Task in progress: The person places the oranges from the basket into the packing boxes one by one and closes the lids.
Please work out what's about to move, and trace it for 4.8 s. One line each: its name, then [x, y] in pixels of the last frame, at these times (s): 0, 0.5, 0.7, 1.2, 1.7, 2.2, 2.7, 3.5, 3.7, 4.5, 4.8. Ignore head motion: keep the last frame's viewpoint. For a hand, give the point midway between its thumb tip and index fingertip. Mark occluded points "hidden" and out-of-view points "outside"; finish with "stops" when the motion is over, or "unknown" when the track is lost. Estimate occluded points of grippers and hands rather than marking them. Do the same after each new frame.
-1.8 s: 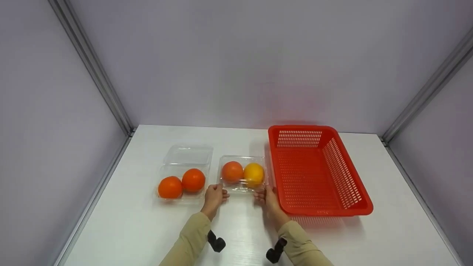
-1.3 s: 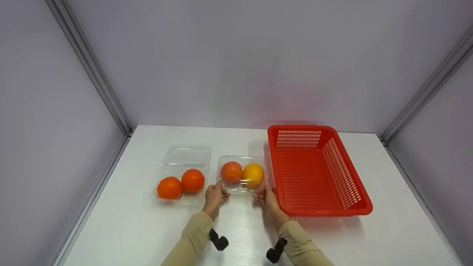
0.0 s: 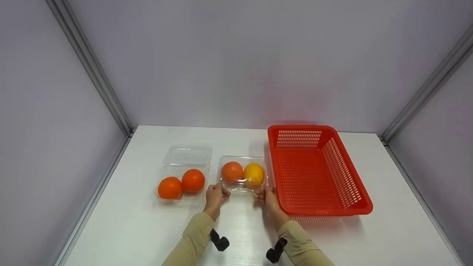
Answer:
clear plastic box with an orange and a yellow orange: [242, 174] [242, 174] [243, 174] [243, 174] [242, 174] [243, 173] [243, 167] [243, 157] [243, 156] stops
left hand: [223, 183] [223, 183] [223, 183] [223, 184] [226, 185] [227, 184] [229, 178] [231, 166] [231, 165] [229, 167] [230, 169]
right hand: [262, 185] [262, 185] [262, 185] [262, 184] [262, 186] [262, 185] [263, 187] [259, 193] stops

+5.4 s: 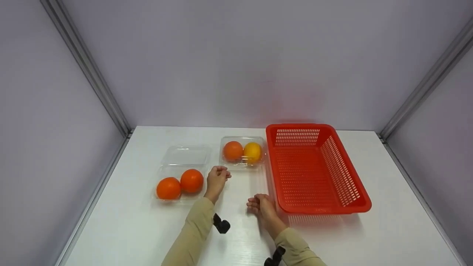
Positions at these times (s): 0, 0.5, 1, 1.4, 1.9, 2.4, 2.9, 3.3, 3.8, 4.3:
left hand: [227, 168] [215, 169] [198, 171] [190, 171] [180, 170] [171, 170] [161, 173] [155, 177] [150, 180] [155, 181]

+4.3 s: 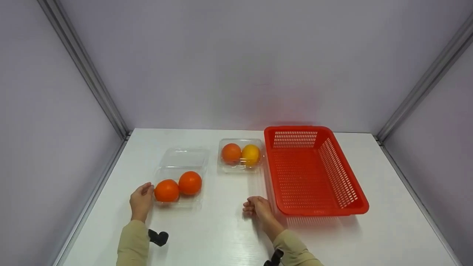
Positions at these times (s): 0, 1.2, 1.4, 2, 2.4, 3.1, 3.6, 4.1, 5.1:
clear plastic box with two dark oranges: [180, 184] [190, 188] [191, 188] [191, 189] [194, 190] stops
left hand: [153, 183] [166, 190] [166, 190] [167, 186] [170, 189] [166, 183] [165, 180] [169, 177] [173, 175]
right hand: [249, 198] [242, 199] [239, 199] [226, 203] [221, 201] stops

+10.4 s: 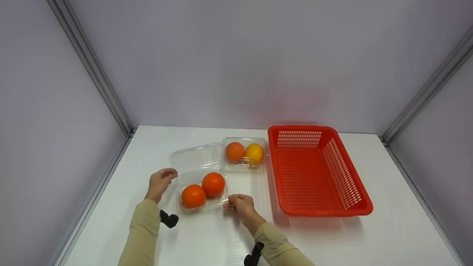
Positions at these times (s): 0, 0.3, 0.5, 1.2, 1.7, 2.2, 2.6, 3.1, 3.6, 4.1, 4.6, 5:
clear plastic box with two dark oranges: [202, 187] [204, 187] [205, 187] [206, 187] [207, 187] [210, 188] [213, 188] [213, 189] [213, 189] [216, 190] [222, 190] [224, 189]
left hand: [178, 171] [175, 170] [176, 169] [179, 169] [181, 171] [184, 175] [187, 178] [188, 180] [187, 181] [191, 182] [198, 183] [202, 193]
right hand: [229, 196] [230, 195] [230, 196] [232, 196] [232, 196] [239, 191] [241, 189] [240, 190] [239, 195] [241, 200] [246, 200] [248, 198]

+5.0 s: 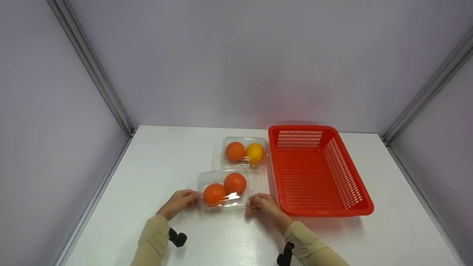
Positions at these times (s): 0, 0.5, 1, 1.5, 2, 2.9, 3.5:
clear plastic box with two dark oranges: [225, 188] [227, 187] [232, 187] [235, 186] [239, 185] [242, 184] hidden
left hand: [202, 193] [205, 202] [210, 200] [214, 199] [219, 197] [221, 197] unknown
right hand: [249, 197] [250, 197] [253, 199] [256, 200] [259, 200] [262, 199] unknown

